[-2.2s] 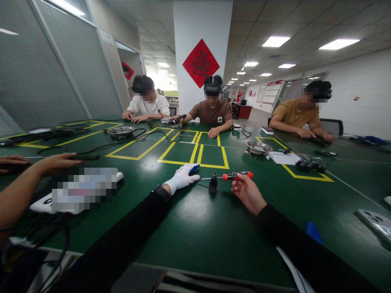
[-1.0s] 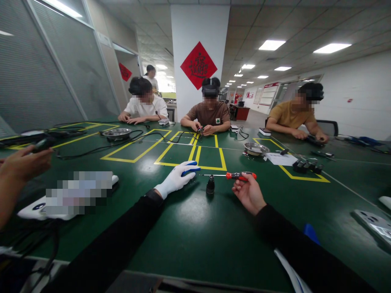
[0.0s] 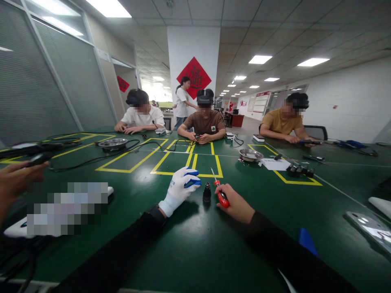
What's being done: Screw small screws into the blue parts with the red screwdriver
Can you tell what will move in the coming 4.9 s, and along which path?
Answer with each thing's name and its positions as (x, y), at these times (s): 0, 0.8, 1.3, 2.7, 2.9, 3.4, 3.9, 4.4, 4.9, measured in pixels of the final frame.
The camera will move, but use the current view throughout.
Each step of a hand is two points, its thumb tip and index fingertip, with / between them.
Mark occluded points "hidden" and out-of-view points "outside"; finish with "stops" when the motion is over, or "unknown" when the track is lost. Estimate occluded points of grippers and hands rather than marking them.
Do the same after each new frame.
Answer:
red and black screwdriver: (219, 191) (218, 190) (225, 186) (247, 180) (247, 180) (242, 178) (222, 190) (225, 187) (224, 188)
left hand: (199, 184)/(199, 181) (207, 196)/(209, 194) (211, 204)/(213, 203) (213, 211)/(212, 209) (207, 206)/(214, 203) (190, 177)/(196, 173) (189, 174)/(187, 178) (197, 187)/(193, 177) (190, 174)/(194, 174)
right hand: (220, 205)/(216, 194) (217, 194)/(213, 194) (217, 206)/(206, 200) (210, 209)/(210, 208) (232, 177)/(230, 178) (244, 181)/(246, 180) (224, 195)/(225, 196) (224, 193)/(223, 193) (223, 191)/(224, 193)

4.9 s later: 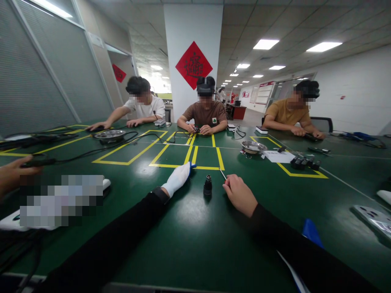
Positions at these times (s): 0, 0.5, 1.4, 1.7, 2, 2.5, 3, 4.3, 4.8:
red and black screwdriver: (227, 181) (225, 184) (224, 180) (231, 190) (233, 190) (222, 199) (239, 171) (243, 170) (244, 168)
left hand: (190, 166)/(194, 166) (212, 197)/(209, 168) (213, 194)/(213, 172) (212, 195)/(214, 172) (211, 196)/(213, 172) (213, 197)/(211, 170) (214, 196)/(208, 165) (219, 192)/(212, 167) (217, 190)/(210, 166)
right hand: (225, 184)/(226, 186) (218, 188)/(218, 188) (213, 190)/(212, 192) (228, 182)/(219, 184) (237, 188)/(226, 188) (223, 192)/(217, 195) (232, 174)/(229, 174) (234, 170)/(234, 165) (234, 169)/(235, 162)

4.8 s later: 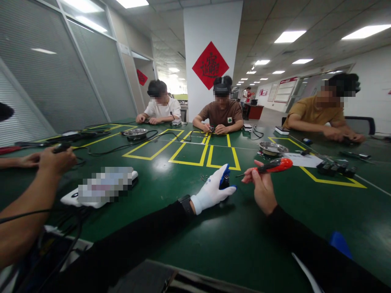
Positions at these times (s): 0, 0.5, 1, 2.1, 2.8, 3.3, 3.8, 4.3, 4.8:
red and black screwdriver: (265, 168) (272, 168) (267, 166) (275, 174) (262, 179) (261, 176) (257, 169) stops
left hand: (235, 188)/(228, 164) (235, 189)/(227, 164) (234, 190)/(227, 164) (233, 197)/(231, 168) (232, 194)/(231, 179) (232, 190)/(229, 189) (232, 190)/(229, 185) stops
right hand: (254, 169)/(255, 162) (259, 169)/(259, 162) (259, 169)/(253, 164) (264, 175)/(258, 170) (249, 184)/(243, 177) (243, 178)/(245, 179) (248, 176)/(249, 169) (247, 176)/(249, 169) (252, 174)/(250, 163)

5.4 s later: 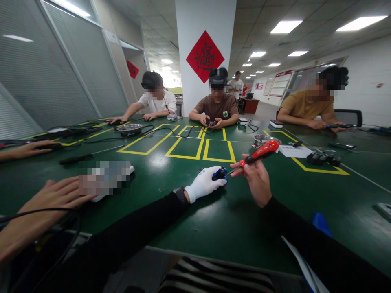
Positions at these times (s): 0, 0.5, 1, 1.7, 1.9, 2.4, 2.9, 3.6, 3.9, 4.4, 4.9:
red and black screwdriver: (252, 158) (251, 156) (250, 158) (252, 167) (250, 163) (248, 166) (258, 169) (256, 169) (252, 164) (255, 171) (257, 165)
right hand: (245, 164)/(243, 157) (244, 163)/(242, 156) (244, 165)/(241, 157) (235, 171)/(241, 166) (242, 169)/(239, 157) (238, 173)/(236, 160) (238, 169)/(249, 166) (239, 168)/(245, 165) (238, 169)/(236, 163) (244, 172)/(246, 158) (240, 165)/(246, 158)

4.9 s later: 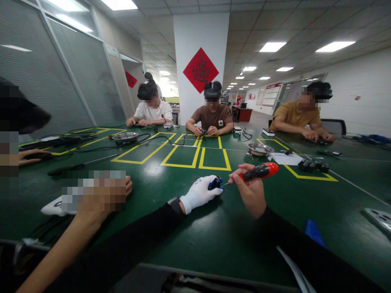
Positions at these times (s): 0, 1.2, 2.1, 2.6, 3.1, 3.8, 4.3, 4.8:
right hand: (234, 175)/(240, 168) (233, 177)/(240, 173) (233, 179)/(234, 175) stops

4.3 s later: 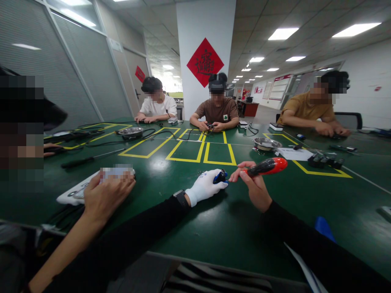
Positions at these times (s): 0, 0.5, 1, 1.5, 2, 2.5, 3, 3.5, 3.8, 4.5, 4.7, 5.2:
red and black screwdriver: (255, 170) (256, 170) (256, 170) (255, 172) (255, 170) (255, 170) (250, 161) (249, 161) (250, 167) (248, 164) (249, 163) (256, 166)
right hand: (242, 171)/(241, 167) (242, 171)/(241, 168) (242, 171)/(239, 167) (242, 171)/(241, 168) (241, 171)/(241, 167) (241, 171)/(240, 167) (242, 167)/(240, 162) (242, 168)/(240, 161) (237, 171)/(240, 166) (240, 171)/(240, 160) (242, 170)/(242, 160) (244, 167)/(247, 161)

